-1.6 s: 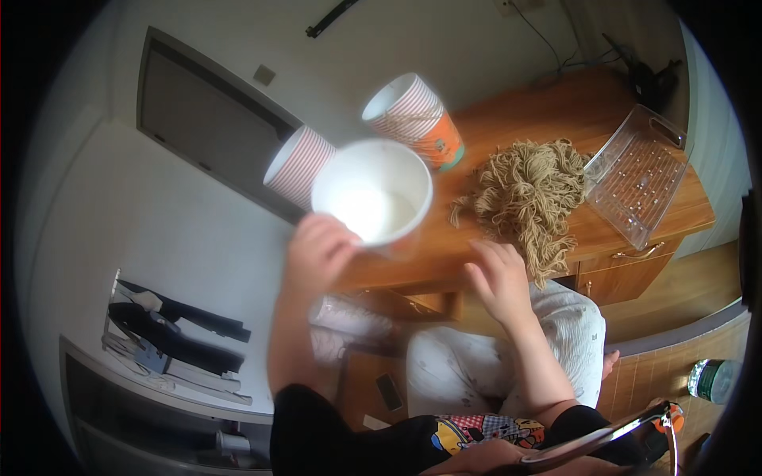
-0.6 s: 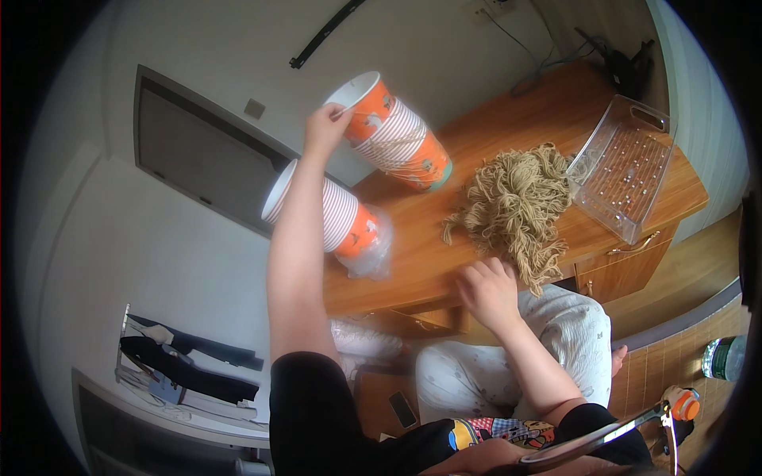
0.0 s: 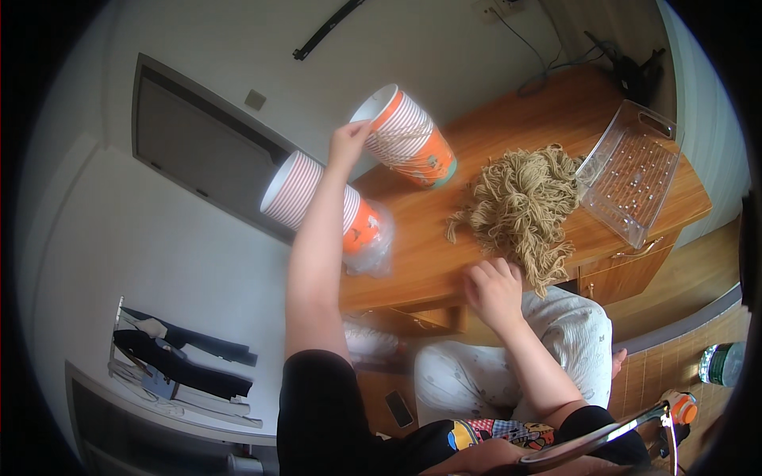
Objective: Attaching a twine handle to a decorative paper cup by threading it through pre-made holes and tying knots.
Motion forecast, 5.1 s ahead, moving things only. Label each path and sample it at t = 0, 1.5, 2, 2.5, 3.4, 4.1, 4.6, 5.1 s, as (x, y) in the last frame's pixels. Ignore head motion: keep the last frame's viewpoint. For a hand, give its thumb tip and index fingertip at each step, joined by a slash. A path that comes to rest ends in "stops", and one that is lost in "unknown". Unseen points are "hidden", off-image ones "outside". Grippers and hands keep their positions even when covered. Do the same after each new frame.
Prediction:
left hand: (369, 123)/(371, 122) (390, 105)/(354, 118) unknown
right hand: (471, 280)/(471, 276) (470, 282)/(471, 278) (482, 272)/(478, 269) (482, 267)/(481, 262) (496, 285)/(478, 256) (493, 282)/(478, 263) (497, 286)/(478, 267) (495, 288)/(474, 272)

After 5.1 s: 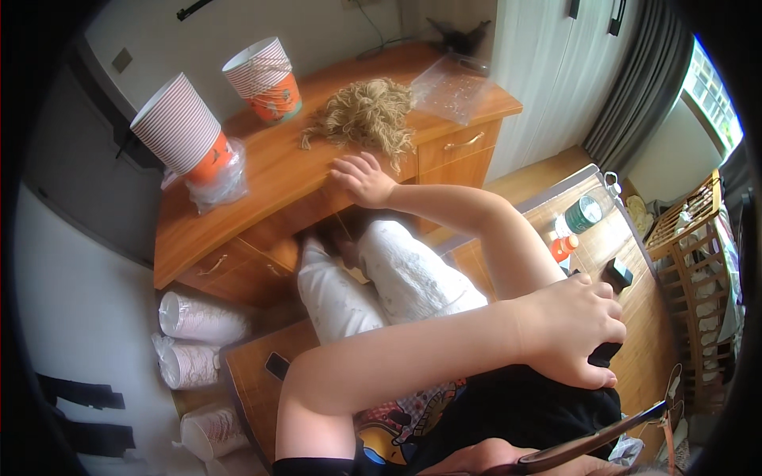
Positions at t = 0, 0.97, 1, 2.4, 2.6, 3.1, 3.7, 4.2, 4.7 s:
orange paper cup: (157, 100) (157, 100) (157, 100) (157, 100) (157, 100) (161, 95) (160, 94) (147, 79) (181, 122)
strand of twine: hidden hidden hidden hidden hidden (473, 23) (490, 67) (484, 67) (436, 110)
left hand: (606, 380)/(602, 343) (608, 331)/(593, 303) (608, 322)/(591, 303) (284, 202)/(279, 200) (194, 148)/(187, 131) (151, 115)/(152, 108) (141, 107)/(144, 112) (126, 67)/(126, 72) (143, 92)/(145, 98)
right hand: (349, 190)/(331, 171) (348, 192)/(330, 175) (349, 192)/(330, 175) (396, 140)/(397, 135) (390, 134)/(391, 131) (513, 25)/(500, 13) (502, 71)/(501, 71) (486, 80)/(487, 77) (446, 129)/(445, 125)

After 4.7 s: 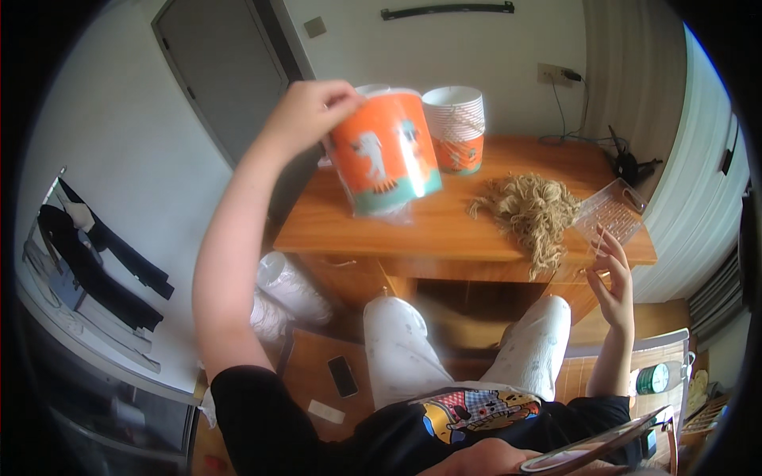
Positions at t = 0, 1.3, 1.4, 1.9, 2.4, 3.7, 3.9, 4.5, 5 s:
orange paper cup: (383, 150) (465, 209) stops
strand of twine: (593, 252) (552, 269) (544, 271) (504, 303) (481, 319) (497, 262) (496, 259) hidden hidden
left hand: (356, 102)/(355, 106) (511, 250)/(507, 238) (520, 273)/(523, 273) (513, 258)/(521, 278) (497, 262)/(501, 283) (493, 267)/(494, 262) (492, 264)/(492, 259) (471, 252)/(469, 259) (471, 248)/(468, 255)
right hand: (592, 273)/(594, 270) (545, 290)/(550, 287) (538, 297)/(542, 291) (496, 341)/(498, 339) (478, 352)/(479, 351) (499, 261)/(517, 249) (497, 261)/(520, 250) (495, 241)/(493, 223) (485, 242)/(480, 223)

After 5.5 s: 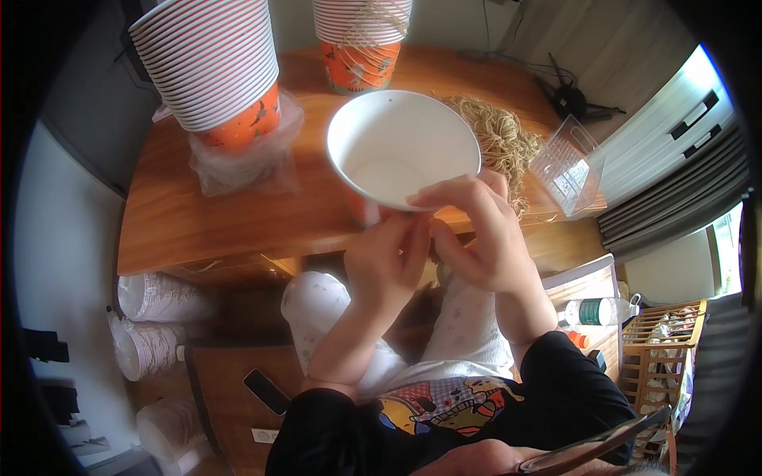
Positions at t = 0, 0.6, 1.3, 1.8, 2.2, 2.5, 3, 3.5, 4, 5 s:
strand of twine: hidden (421, 215) (395, 230) (400, 226) (415, 251) (414, 265) (415, 230) (417, 232) (409, 223) (395, 220)
left hand: (420, 220)/(418, 223) (401, 230)/(400, 224) (382, 233)/(382, 230) (390, 233)/(385, 230) (394, 236)/(389, 230) (414, 253)/(412, 247) (407, 247)/(403, 241) (411, 260)/(418, 239) (399, 247)/(396, 238) (387, 240)/(380, 238)
right hand: (444, 222)/(430, 199) (421, 288)/(479, 271) (402, 265)/(405, 242) (401, 262)/(404, 235) (407, 302)/(401, 285) (404, 311)/(406, 293) (425, 259)/(435, 244) (424, 268)/(426, 258) (418, 251)/(421, 242) (400, 246)/(405, 221)

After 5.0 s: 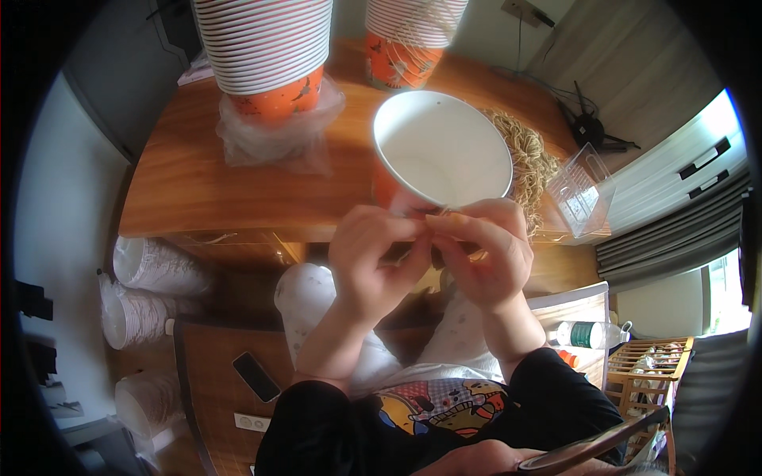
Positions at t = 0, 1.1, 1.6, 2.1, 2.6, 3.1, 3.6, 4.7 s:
strand of twine: (435, 214) (439, 213) (438, 213) (444, 215) (461, 219) (455, 220) stops
left hand: (422, 233)/(418, 229) (419, 237)/(419, 231) (417, 237)/(421, 228) (419, 238)/(426, 235) (438, 235)/(438, 225) (449, 231)/(453, 225) (445, 229)/(443, 225) (448, 230)/(445, 226)
right hand: (434, 240)/(449, 216) (443, 235)/(468, 209) (441, 236)/(452, 215) (445, 237)/(457, 218) (476, 224)/(487, 218) (461, 226)/(466, 221) (457, 224)/(464, 219) (453, 229)/(463, 221)

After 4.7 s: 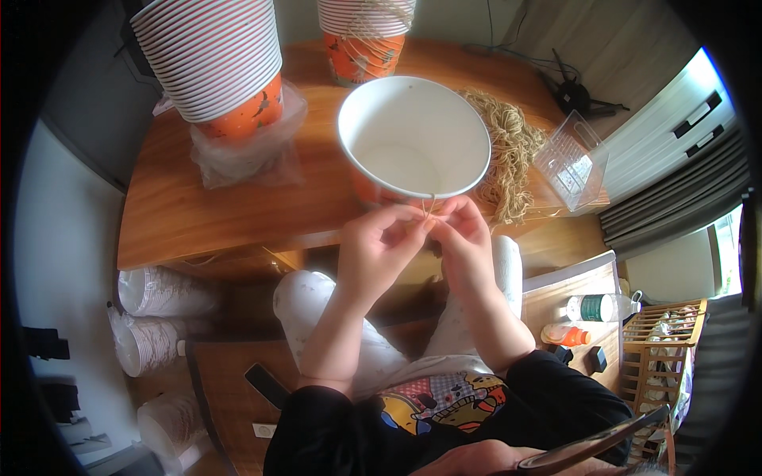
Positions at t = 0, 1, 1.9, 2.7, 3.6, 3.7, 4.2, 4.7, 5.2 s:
orange paper cup: (412, 145) (408, 147) (408, 147) (408, 149) (431, 145) (436, 147) (440, 159) (468, 225) (458, 261)
strand of twine: (429, 208) (426, 211) (436, 236) (437, 252) (435, 264) (443, 266) (450, 271) (481, 276) (494, 268)
left hand: (426, 222)/(423, 218) (421, 221)/(426, 226) (429, 252)/(435, 247) (430, 236)/(439, 238) (416, 208)/(438, 223) (411, 209)/(425, 219) (432, 228)/(428, 194) (397, 260)/(393, 227) (350, 270)/(372, 246)
right hand: (433, 220)/(443, 211) (434, 241)/(453, 218) (440, 278)/(437, 267) (427, 299)/(433, 293) (433, 321)/(435, 315) (442, 320)/(448, 315) (461, 354)/(463, 346) (550, 282)/(556, 271) (538, 268)/(539, 264)

